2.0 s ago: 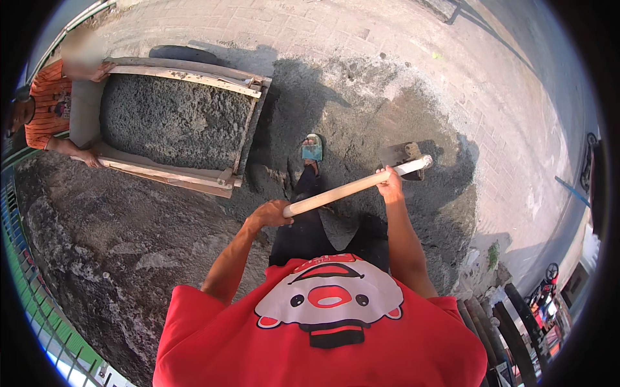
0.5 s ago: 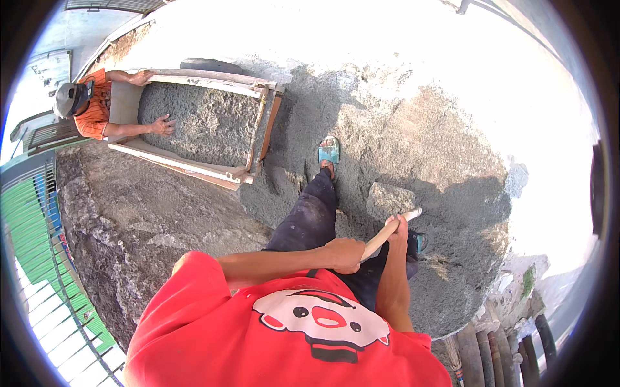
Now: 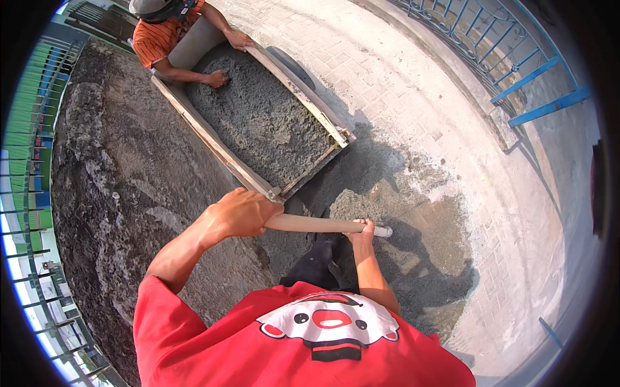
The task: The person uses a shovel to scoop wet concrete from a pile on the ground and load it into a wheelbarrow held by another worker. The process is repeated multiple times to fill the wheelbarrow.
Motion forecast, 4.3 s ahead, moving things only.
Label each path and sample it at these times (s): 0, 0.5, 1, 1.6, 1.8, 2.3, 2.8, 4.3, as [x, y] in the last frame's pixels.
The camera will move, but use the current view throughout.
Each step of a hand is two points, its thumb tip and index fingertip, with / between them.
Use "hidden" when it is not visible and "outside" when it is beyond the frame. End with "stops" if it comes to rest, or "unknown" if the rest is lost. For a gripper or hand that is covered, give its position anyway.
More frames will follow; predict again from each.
wooden-handled hoe-style shovel: [331, 225] [267, 152] [424, 255] [400, 248] [375, 253] [341, 261] [361, 278] [391, 227]
left hand: [263, 229]/[270, 216] [143, 152]/[145, 140] [367, 283]/[366, 274] [380, 273]/[376, 267] [349, 280]/[345, 274] [321, 285]/[317, 278] [340, 302]/[338, 292] [349, 266]/[346, 259]
right hand: [368, 219]/[365, 224] [301, 144]/[296, 145] [444, 237]/[441, 239] [403, 231]/[403, 234] [371, 243]/[371, 244] [336, 253]/[337, 255] [366, 264]/[366, 267] [405, 208]/[405, 211]

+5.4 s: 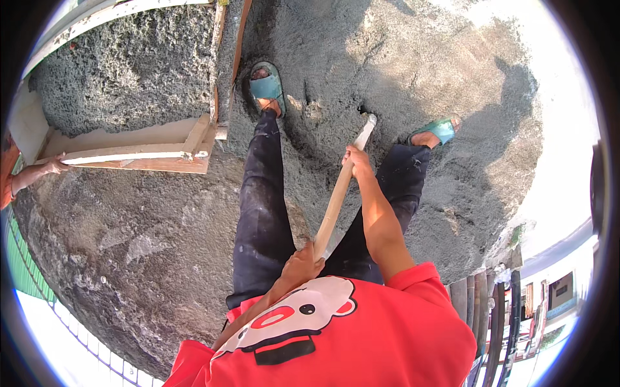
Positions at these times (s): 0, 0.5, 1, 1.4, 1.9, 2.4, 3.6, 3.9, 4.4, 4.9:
wooden-handled hoe-style shovel: [344, 179] [367, 220] [33, 239] [110, 251] [430, 131] [359, 176] [282, 169] [35, 243] [180, 245] [464, 212]
left hand: [323, 261]/[310, 249] [290, 308]/[284, 283] unknown
right hand: [346, 146]/[348, 150] [404, 165]/[404, 175] [41, 159]/[47, 155] [108, 228]/[123, 211] [437, 92]/[438, 98] [360, 152]/[361, 155] [394, 91]/[397, 100] [36, 163]/[41, 158] [271, 123]/[280, 111] [521, 156]/[518, 160]

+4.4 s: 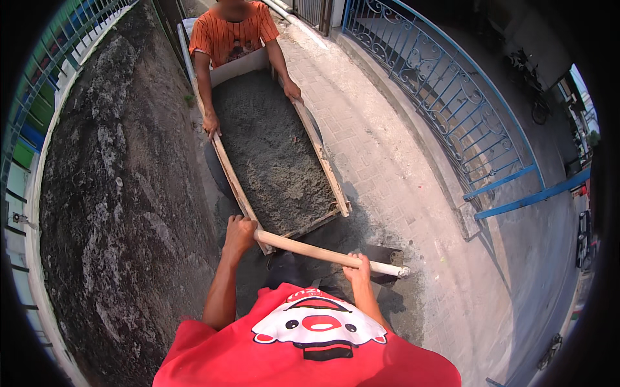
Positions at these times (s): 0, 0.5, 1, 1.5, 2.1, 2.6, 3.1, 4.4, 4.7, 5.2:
wooden-handled hoe-style shovel: [331, 256] [379, 305] [378, 305] [365, 300] [368, 307] [366, 310] [375, 318] [365, 318] [361, 320] [349, 320]
left hand: [253, 231]/[254, 228] [369, 296]/[372, 293] [378, 301]/[378, 300] [358, 301]/[360, 300] [352, 313]/[353, 308] [353, 317]/[354, 312] [356, 316]/[355, 308] [340, 328]/[338, 317] [341, 326]/[340, 316] [313, 311]/[313, 303]
right hand: [360, 254]/[358, 254] [400, 314]/[398, 315] [395, 308]/[393, 309] [394, 305]/[392, 306] [392, 305]/[390, 306] [389, 307]/[387, 308] [370, 311]/[370, 312] [375, 307]/[373, 307] [371, 312]/[369, 311] [364, 316]/[361, 315]

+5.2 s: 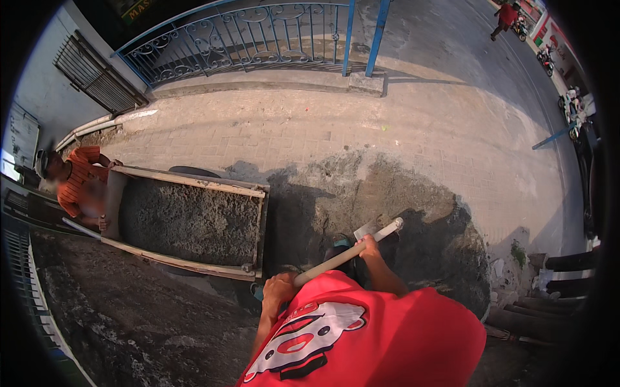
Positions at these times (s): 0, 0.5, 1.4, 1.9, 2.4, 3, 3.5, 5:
wooden-handled hoe-style shovel: [349, 253] [319, 286] [313, 228] [308, 275] [315, 266] [359, 249] [315, 236] [348, 234]
left hand: [299, 284]/[295, 278] [266, 323]/[267, 317] [313, 262]/[309, 260] [305, 312]/[301, 312] [317, 289]/[308, 288] [356, 272]/[347, 269] [242, 249]/[245, 242] [337, 268]/[332, 265]
right hand: [365, 235]/[364, 236] [345, 261]/[347, 264] [309, 226]/[315, 227] [304, 280]/[311, 281] [311, 269]/[313, 271] [359, 244]/[356, 247] [360, 222]/[359, 226] [343, 231]/[344, 233]

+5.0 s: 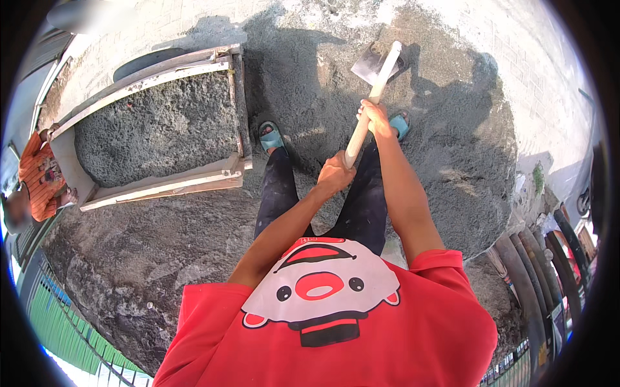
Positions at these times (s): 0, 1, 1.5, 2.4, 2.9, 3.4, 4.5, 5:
wooden-handled hoe-style shovel: [369, 108] [339, 168] [346, 176] [118, 219] [319, 187] [319, 207] [382, 177] [328, 165]
left hand: [352, 168]/[345, 159] [337, 214]/[328, 205] [321, 236]/[314, 224] [118, 273]/[115, 269] [206, 178]/[208, 167] [207, 150]/[211, 147] [286, 204]/[282, 183] [258, 176]/[251, 164]
right hand: [361, 100]/[362, 102] [330, 169]/[332, 173] [355, 149]/[356, 150] [106, 216]/[110, 209] [405, 174]/[398, 175] [376, 211]/[373, 209] [417, 153]/[414, 154] [415, 156]/[415, 158]

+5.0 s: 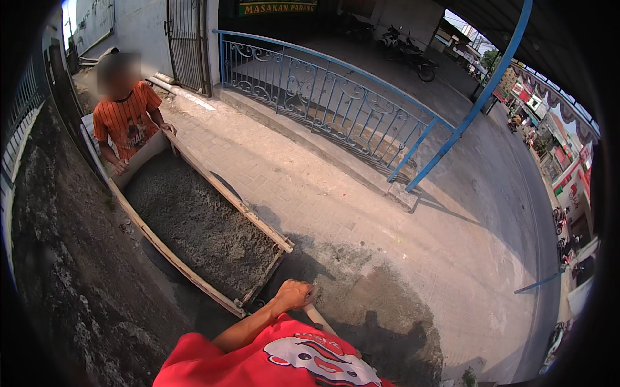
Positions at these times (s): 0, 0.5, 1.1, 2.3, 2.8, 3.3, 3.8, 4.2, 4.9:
wooden-handled hoe-style shovel: [324, 324] [304, 323] [312, 350] outside outside [345, 384] outside outside [353, 360]
left hand: [313, 298]/[309, 293] [297, 294]/[291, 289] [292, 305]/[297, 292] outside [324, 381]/[325, 378] [328, 384]/[326, 380] outside outside [353, 372]/[357, 363]
right hand: [366, 343]/[365, 344] [344, 329]/[344, 330] [327, 373]/[325, 374] outside outside [345, 382]/[343, 383] [346, 384]/[344, 385] [347, 381]/[345, 383] [357, 365]/[351, 367]

